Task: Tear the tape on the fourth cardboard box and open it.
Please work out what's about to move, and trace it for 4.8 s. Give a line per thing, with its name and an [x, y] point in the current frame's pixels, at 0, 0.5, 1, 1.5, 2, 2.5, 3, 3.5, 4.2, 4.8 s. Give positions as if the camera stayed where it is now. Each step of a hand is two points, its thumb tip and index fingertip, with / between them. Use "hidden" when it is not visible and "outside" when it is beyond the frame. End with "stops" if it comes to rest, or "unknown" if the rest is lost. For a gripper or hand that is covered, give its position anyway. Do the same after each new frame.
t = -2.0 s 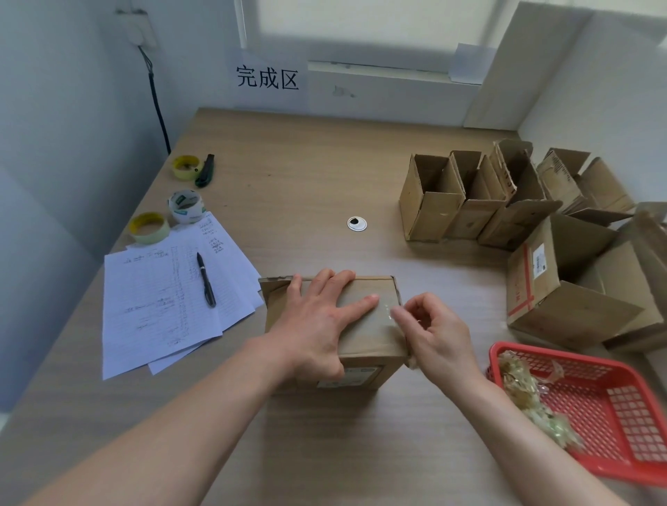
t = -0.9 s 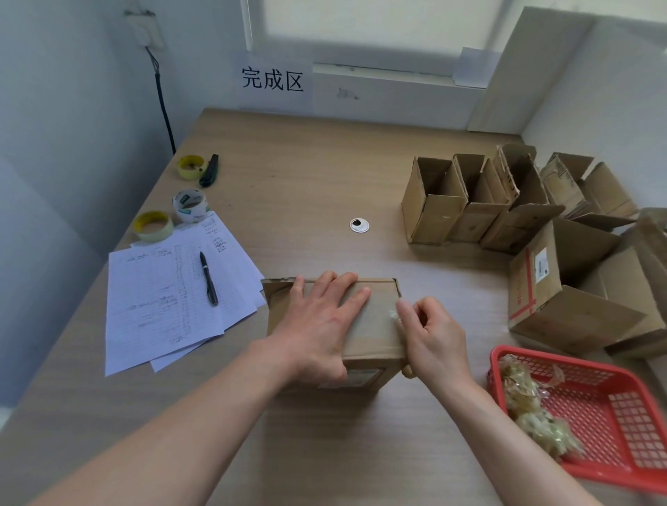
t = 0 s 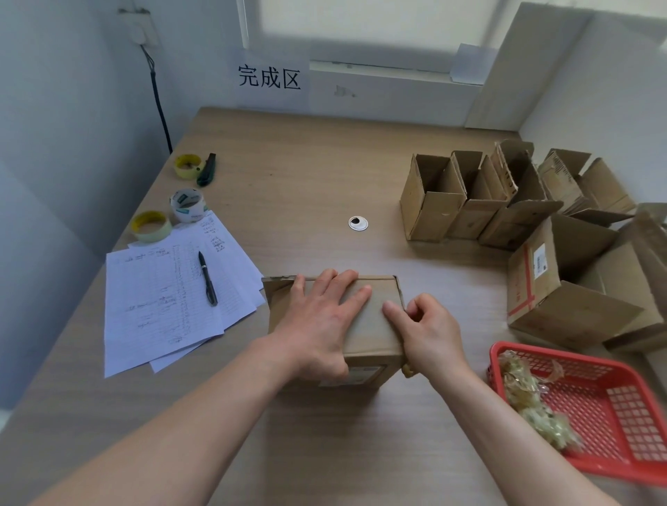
brown cardboard box with hands drawing: [342, 332] [342, 331] [344, 331] [346, 315] [314, 355] [309, 359] [312, 357] [320, 352] [328, 345] [324, 349]
crumpled strip of packing tape: [407, 368] [413, 356] [416, 360] [408, 300] [337, 336] [331, 359] [323, 346] [334, 311] [365, 307] [355, 300]
left hand: [344, 366]/[367, 282] [343, 367]/[366, 281] [344, 368]/[366, 281] [341, 373]/[311, 267] [318, 402]/[293, 322] [301, 422]/[275, 341] [296, 414]/[271, 333] [300, 411]/[276, 328] [304, 412]/[277, 333] [299, 417]/[276, 335]
right hand: [386, 300]/[411, 320] [414, 295]/[408, 324] [416, 313]/[409, 326] [401, 259]/[416, 245] [336, 289]/[351, 322] [328, 316]/[325, 306] [319, 343]/[327, 342] [323, 299]/[339, 288] [369, 278]/[378, 294] [362, 273]/[369, 298]

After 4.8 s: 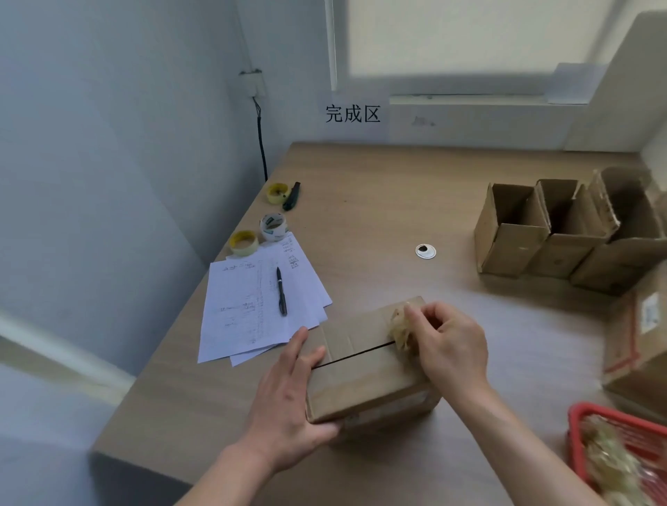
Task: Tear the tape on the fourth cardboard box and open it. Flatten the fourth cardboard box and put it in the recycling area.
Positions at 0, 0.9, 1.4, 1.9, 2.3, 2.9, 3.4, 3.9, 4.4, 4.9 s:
brown cardboard box with hands drawing: [369, 370] [368, 372] [366, 365] [375, 366] [373, 363] [362, 362] [346, 354] [417, 368] [502, 373] [505, 371]
crumpled strip of packing tape: [403, 328] [420, 333] [436, 334] [447, 335] [441, 340] [444, 359] [422, 341] [539, 366] [660, 448] [613, 449]
left hand: [340, 430]/[327, 350] [333, 427]/[326, 342] [330, 432]/[323, 346] [339, 417]/[334, 349] [379, 404]/[370, 337] [361, 406]/[353, 340] [340, 399]/[328, 337] [408, 419]/[399, 353] [499, 415]/[482, 356] [506, 417]/[477, 356]
right hand: [412, 303]/[418, 328] [441, 328]/[434, 317] [456, 305]/[455, 332] [463, 316]/[478, 301] [423, 317]/[446, 351] [435, 361]/[431, 359] [442, 325]/[417, 335] [490, 360]/[482, 358] outside/[658, 456] [620, 463]/[617, 455]

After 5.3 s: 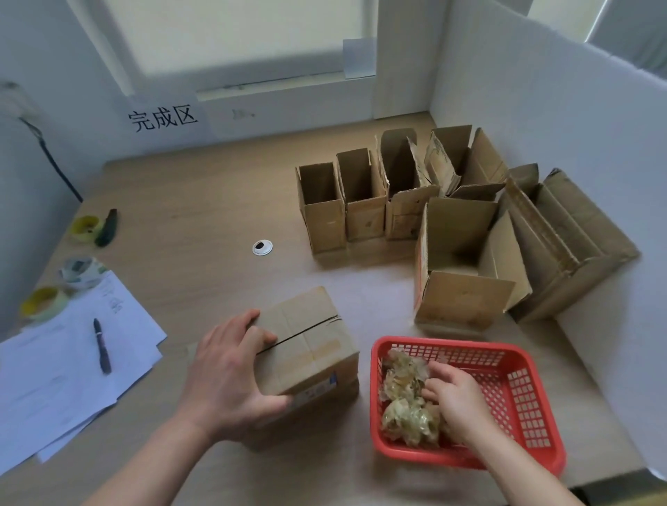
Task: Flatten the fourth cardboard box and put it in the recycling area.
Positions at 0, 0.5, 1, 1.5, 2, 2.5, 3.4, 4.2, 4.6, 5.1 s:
brown cardboard box with hands drawing: [292, 360] [289, 366] [215, 387] [200, 391] [159, 375] [205, 479] [217, 475] [212, 477] [212, 479] outside
left hand: [289, 402]/[272, 347] [294, 396]/[276, 333] [145, 394]/[148, 391] [178, 412]/[109, 364] outside/[104, 411] outside [203, 491]/[186, 462] outside/[188, 493] outside outside
right hand: [428, 385]/[428, 362] [348, 327]/[339, 311] [272, 339]/[290, 361] [202, 394]/[257, 320] [272, 339]/[260, 308] [275, 463]/[283, 417] [219, 437]/[221, 403] [240, 458]/[260, 404] [248, 450]/[271, 412] outside

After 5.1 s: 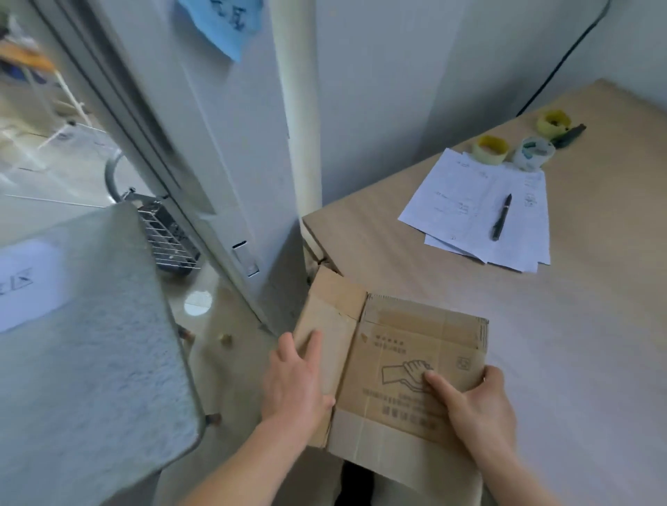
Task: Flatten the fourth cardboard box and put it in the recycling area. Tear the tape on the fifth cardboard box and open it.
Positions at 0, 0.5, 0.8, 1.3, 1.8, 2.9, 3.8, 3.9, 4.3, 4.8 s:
brown cardboard box with hands drawing: [391, 378] [108, 436] outside outside outside outside hidden hidden hidden hidden
left hand: [339, 391]/[314, 326] [30, 494]/outside outside outside outside outside [435, 404]/[438, 333] [490, 405]/[489, 340] outside outside
right hand: [430, 370]/[469, 374] [179, 395]/[211, 356] [31, 417]/[90, 357] outside outside outside [543, 424]/[562, 407] [599, 436]/[616, 426] outside outside

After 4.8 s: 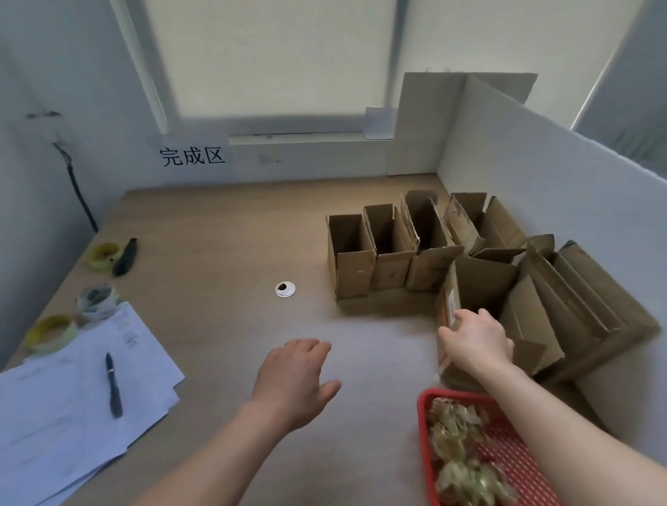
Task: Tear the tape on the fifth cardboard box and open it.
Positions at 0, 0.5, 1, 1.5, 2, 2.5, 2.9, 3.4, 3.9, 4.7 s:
cardboard box with red WINONA print: [496, 317] [429, 308] [271, 393] [261, 409] [262, 400] [259, 391] [255, 392] [237, 390] [245, 398] [247, 393]
clear tape strip: hidden hidden hidden hidden hidden hidden [323, 425] [287, 356] [279, 359] [304, 385]
left hand: [339, 372]/[330, 337] [340, 365]/[326, 334] [243, 382]/[222, 348] [237, 420]/[191, 402] [260, 419]/[240, 372] [257, 407]/[233, 368] [255, 406]/[229, 369] [229, 428]/[228, 337] [242, 432]/[252, 366] [238, 431]/[253, 367]
right hand: [444, 327]/[455, 316] [386, 324]/[387, 327] [318, 347]/[302, 337] [320, 385]/[329, 371] [338, 400]/[318, 417] [335, 383]/[313, 387] [337, 409]/[331, 408] [303, 326]/[279, 352] [277, 341]/[291, 334] [299, 349]/[315, 363]

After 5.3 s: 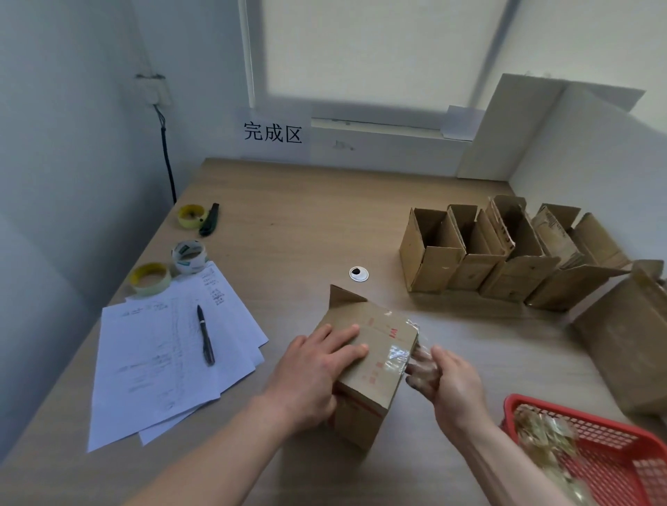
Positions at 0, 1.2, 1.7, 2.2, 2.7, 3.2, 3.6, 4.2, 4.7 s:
cardboard box with red WINONA print: [365, 365] [371, 362] [371, 365] [369, 368] [374, 370] [371, 376] [373, 380] [375, 379] [376, 372]
clear tape strip: [415, 360] [401, 385] [408, 364] [411, 367] [417, 370] [409, 373] [411, 371] [414, 369] [413, 366]
left hand: [335, 388]/[365, 340] [339, 384]/[370, 337] [345, 395]/[371, 345] [387, 404]/[373, 348] [405, 396]/[376, 344] [399, 392]/[371, 346] [399, 393]/[371, 347] [401, 398]/[372, 362] [400, 396]/[372, 359]
right hand: [429, 347]/[413, 356] [410, 370]/[402, 375] [413, 352]/[406, 343] [424, 384]/[407, 359] [440, 383]/[415, 376] [406, 366]/[406, 354] [408, 377]/[407, 374] [399, 367]/[412, 357] [398, 364]/[415, 362]

